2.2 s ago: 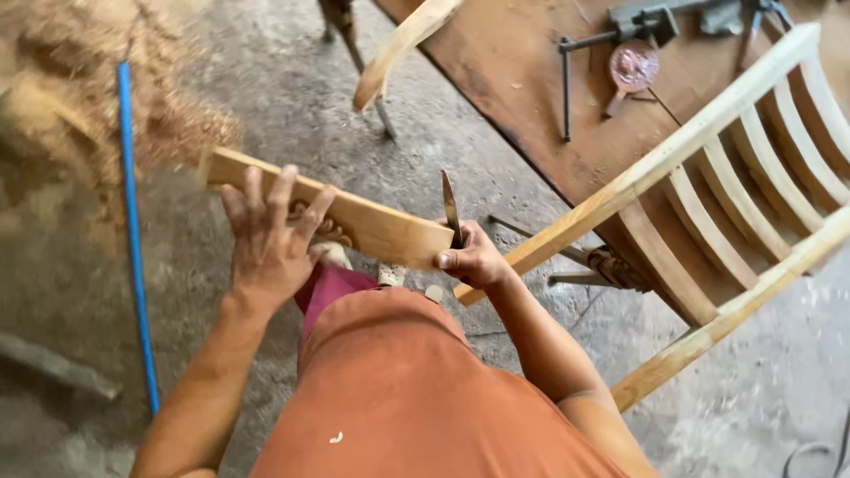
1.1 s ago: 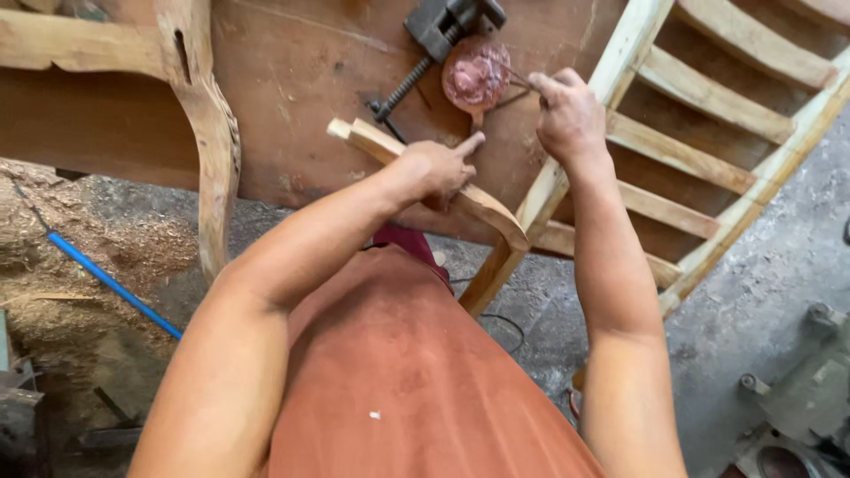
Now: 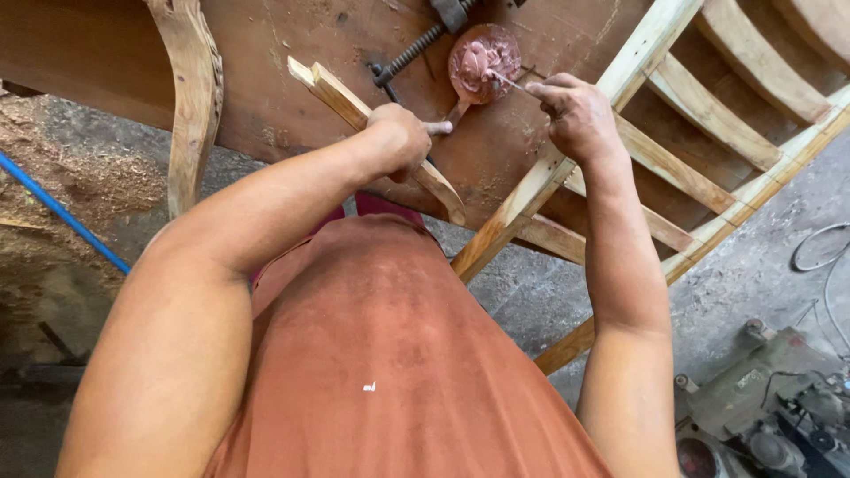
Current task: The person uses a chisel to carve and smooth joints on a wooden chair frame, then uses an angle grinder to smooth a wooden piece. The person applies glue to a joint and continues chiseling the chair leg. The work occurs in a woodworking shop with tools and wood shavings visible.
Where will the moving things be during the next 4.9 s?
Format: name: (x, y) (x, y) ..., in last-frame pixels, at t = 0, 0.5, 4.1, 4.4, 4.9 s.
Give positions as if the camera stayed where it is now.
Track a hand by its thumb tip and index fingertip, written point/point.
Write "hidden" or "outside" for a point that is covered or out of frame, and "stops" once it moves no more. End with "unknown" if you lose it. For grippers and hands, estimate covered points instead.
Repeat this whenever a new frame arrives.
carved wooden chair rail: (379, 135) (389, 132) outside outside outside
flat metal carving blade: (513, 85) (523, 85) (521, 125) stops
left hand: (393, 171)/(429, 145) (403, 173)/(453, 122) outside outside outside
right hand: (551, 109)/(528, 87) (553, 97)/(538, 86) outside unknown

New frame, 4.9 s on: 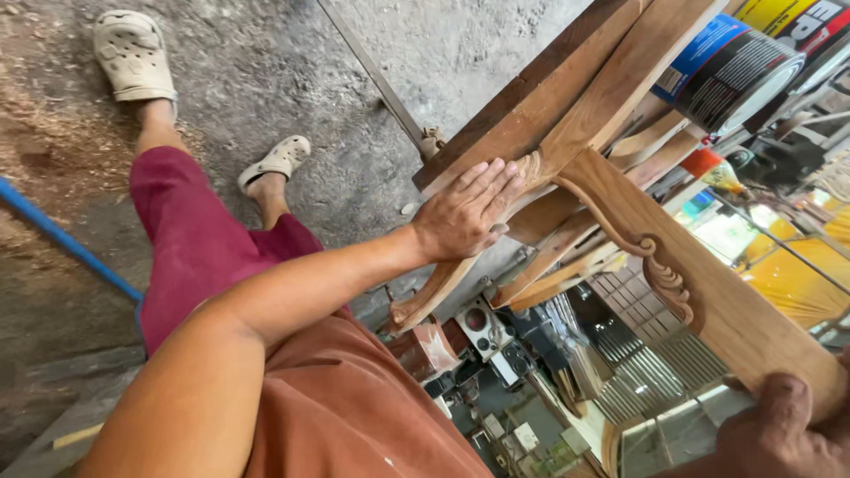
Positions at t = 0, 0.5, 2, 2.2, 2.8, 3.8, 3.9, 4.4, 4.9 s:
carved wooden chair rail: (697, 279) (713, 292) (725, 443) (630, 391) (666, 328) (543, 338) (537, 347) (546, 363) (566, 317)
left hand: (503, 228)/(516, 175) (506, 235)/(520, 183) (515, 239)/(524, 175) (583, 309)/(581, 236) (602, 278)/(640, 257) (496, 318)/(521, 290) (493, 327)/(515, 298) (527, 327)/(542, 313) (577, 280)/(591, 270)
right hand: (785, 394)/(778, 387) (812, 421)/(788, 424) (700, 429)/(745, 416) (577, 367)/(606, 353) (578, 244)/(588, 239) (457, 320)/(466, 314) (447, 327)/(455, 322) (416, 355)/(420, 352) (463, 336)/(465, 330)

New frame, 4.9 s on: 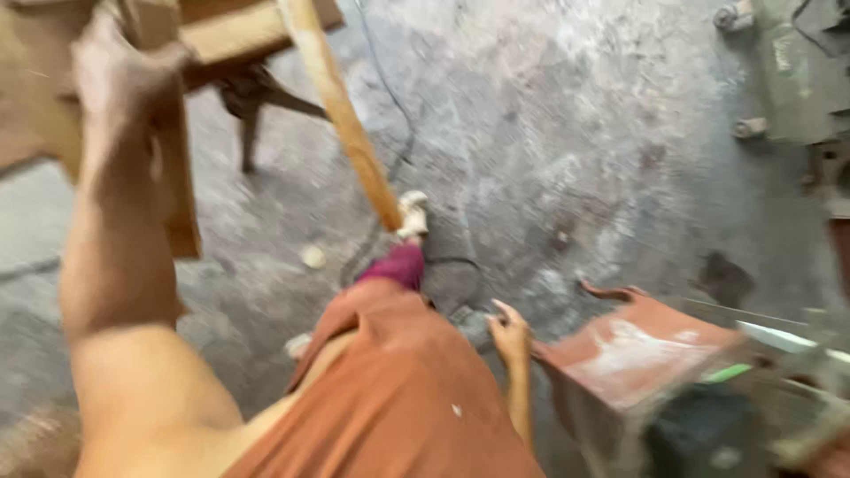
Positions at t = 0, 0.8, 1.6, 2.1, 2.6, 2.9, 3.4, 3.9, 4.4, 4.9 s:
carved wooden chair rail: (170, 139) outside outside outside outside outside hidden hidden hidden hidden
left hand: (183, 50)/(127, 7) outside outside outside outside outside outside outside outside outside
right hand: (487, 320)/(494, 303) outside outside outside outside outside outside outside outside outside

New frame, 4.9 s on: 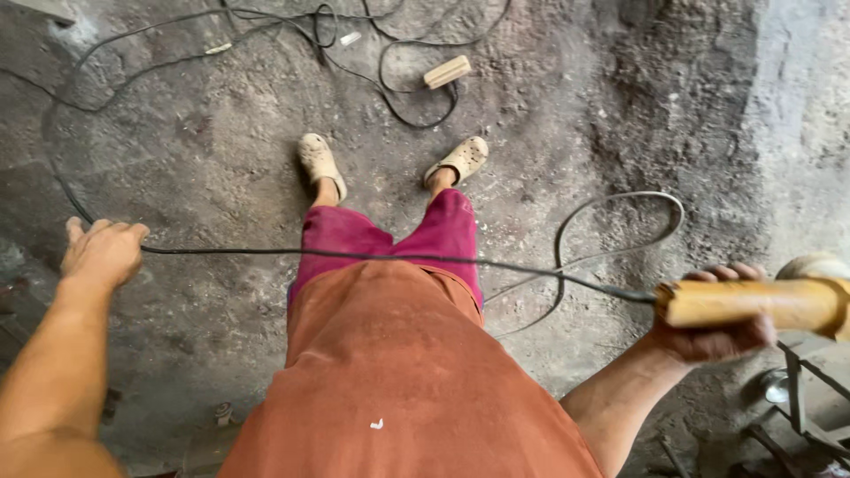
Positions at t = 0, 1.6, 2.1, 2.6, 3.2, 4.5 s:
yellow angle grinder: (757, 304) (453, 163) (439, 148) (570, 234) (399, 150) (395, 194)
right hand: (757, 312)/(753, 273) (452, 175)/(445, 167) (447, 160)/(432, 151) (562, 242)/(555, 224) (395, 176)/(392, 155) (402, 220)/(382, 198)

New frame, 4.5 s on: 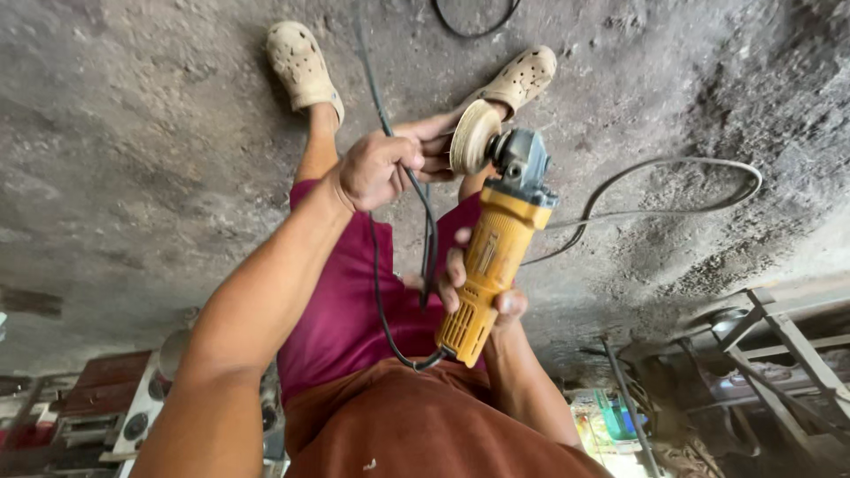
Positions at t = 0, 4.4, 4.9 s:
yellow angle grinder: (495, 246) (591, 143) (591, 141)
right hand: (508, 301)/(463, 235) (581, 175)/(556, 137) (582, 173)/(557, 135)

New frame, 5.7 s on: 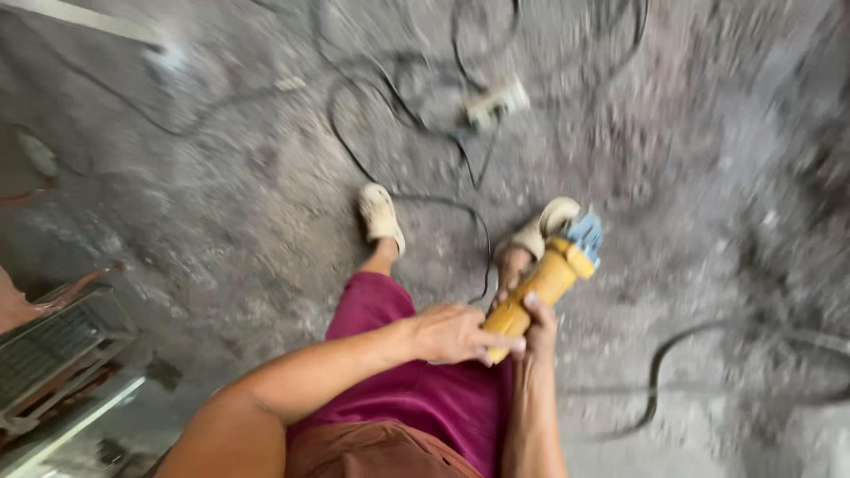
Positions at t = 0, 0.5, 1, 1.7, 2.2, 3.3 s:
yellow angle grinder: (545, 281) (622, 294) (219, 42) hidden hidden hidden
left hand: (486, 364)/(516, 349) (538, 427)/(585, 416) (316, 346)/(340, 337) unknown
right hand: (530, 299)/(523, 275) (589, 327)/(579, 263) (149, 265)/(200, 77) unknown

